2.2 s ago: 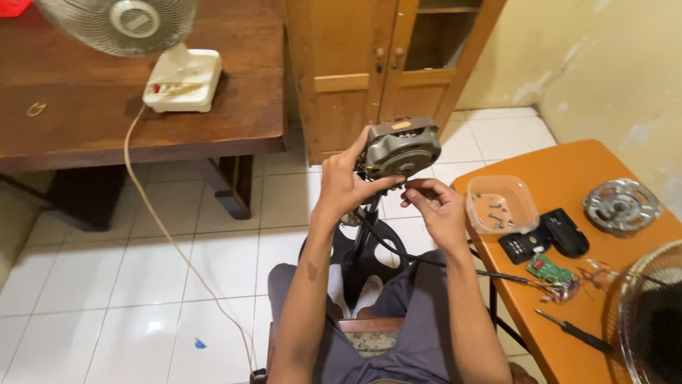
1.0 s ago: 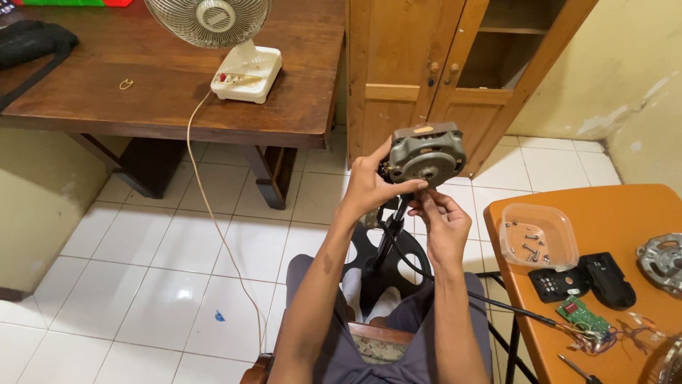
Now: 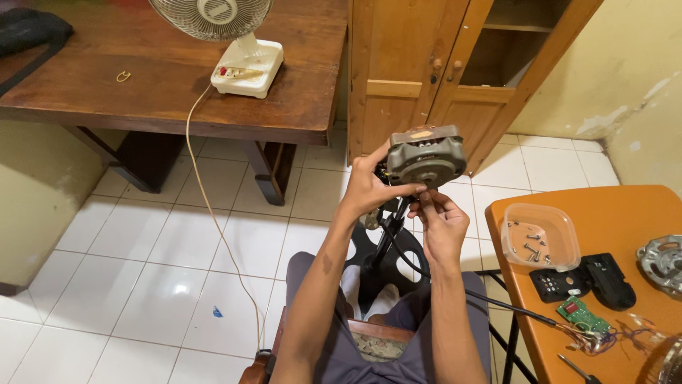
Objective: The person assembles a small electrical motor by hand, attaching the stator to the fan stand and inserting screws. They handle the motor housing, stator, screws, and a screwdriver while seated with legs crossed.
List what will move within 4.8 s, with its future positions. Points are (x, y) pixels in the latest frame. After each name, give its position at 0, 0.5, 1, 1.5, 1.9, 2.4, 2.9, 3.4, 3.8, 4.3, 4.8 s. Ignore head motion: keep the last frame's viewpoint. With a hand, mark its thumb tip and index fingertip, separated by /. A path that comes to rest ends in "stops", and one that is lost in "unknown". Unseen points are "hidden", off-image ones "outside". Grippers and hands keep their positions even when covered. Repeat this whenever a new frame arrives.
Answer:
grey metal fan motor: (425, 157) (433, 158) (433, 157) (432, 155) (434, 157) (436, 155) (435, 151) (434, 149) (442, 151) (433, 151) (437, 157)
left hand: (422, 188)/(410, 138) (428, 188)/(413, 135) (429, 188)/(409, 134) (430, 186)/(410, 136) (429, 189)/(409, 133) (434, 186)/(410, 133) (433, 184)/(409, 131) (433, 180)/(408, 129) (442, 181)/(419, 130) (434, 180)/(411, 127) (437, 184)/(412, 130)
right hand: (425, 195)/(423, 192) (428, 193)/(424, 191) (427, 192)/(426, 189) (425, 192)/(426, 185) (426, 194)/(428, 189) (427, 192)/(428, 187) (428, 190)/(429, 184) (478, 223)/(472, 217) (484, 220)/(477, 217) (487, 225)/(478, 217) (476, 221)/(469, 214)

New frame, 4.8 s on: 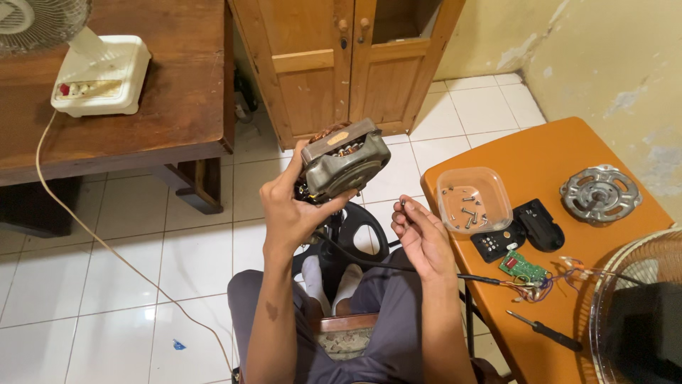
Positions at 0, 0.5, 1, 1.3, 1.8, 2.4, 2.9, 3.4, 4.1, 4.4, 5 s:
small metal screw: (402, 204) (404, 204) (411, 203) (402, 201) (362, 188) hidden hidden hidden hidden hidden hidden
right hand: (410, 207)/(402, 201) (411, 209)/(405, 202) (418, 209)/(413, 201) (409, 207)/(403, 198) (369, 195)/(362, 186) (358, 192)/(356, 186) (356, 189)/(353, 182) (354, 187)/(353, 181) stops

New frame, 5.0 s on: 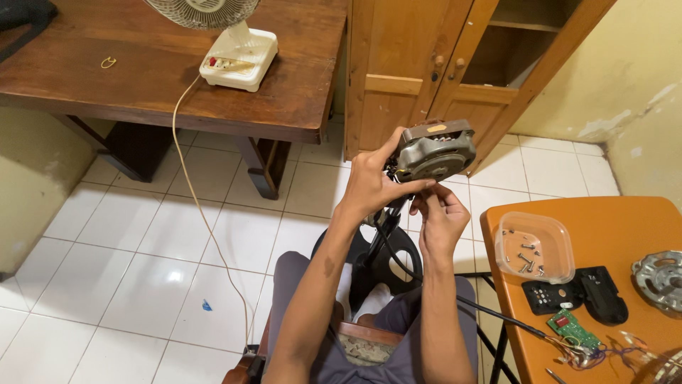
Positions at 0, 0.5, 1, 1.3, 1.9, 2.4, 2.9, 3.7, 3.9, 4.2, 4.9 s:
grey metal fan motor: (436, 151) (432, 154) (430, 148) (426, 141) (435, 145) (433, 149) (420, 163) (419, 149) (415, 144) stops
left hand: (432, 184)/(408, 124) (426, 186)/(404, 125) (429, 180)/(402, 127) (429, 168)/(406, 126) (439, 176)/(402, 125) (432, 181)/(405, 126) (420, 197)/(389, 139) (422, 180)/(386, 131) (421, 174)/(385, 130) (421, 173)/(386, 125) (422, 171)/(386, 122)
right hand: (429, 188)/(426, 183) (425, 190)/(422, 187) (423, 190)/(421, 186) (423, 190)/(422, 183) (454, 181)/(451, 175) (443, 189)/(442, 182) (434, 204)/(433, 195) (417, 192)/(415, 187) (417, 190)/(416, 186) (417, 183)/(414, 181) (415, 183)/(416, 177)

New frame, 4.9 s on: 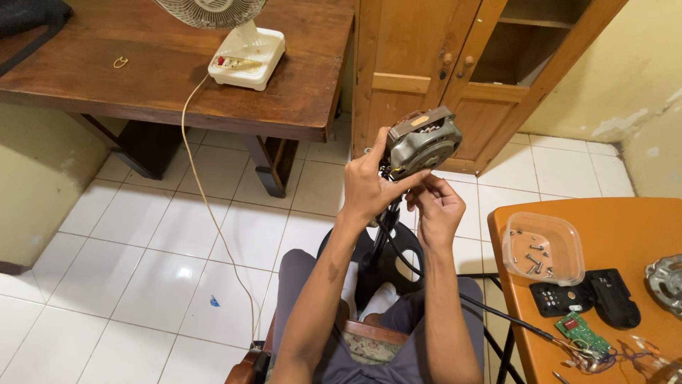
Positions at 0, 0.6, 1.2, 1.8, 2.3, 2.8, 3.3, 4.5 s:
left hand: (425, 172)/(390, 122) (427, 173)/(390, 123) (426, 173)/(389, 122) (428, 171)/(391, 121) (429, 170)/(390, 120) (428, 171)/(390, 120) (428, 171)/(391, 120) (426, 157)/(401, 118)

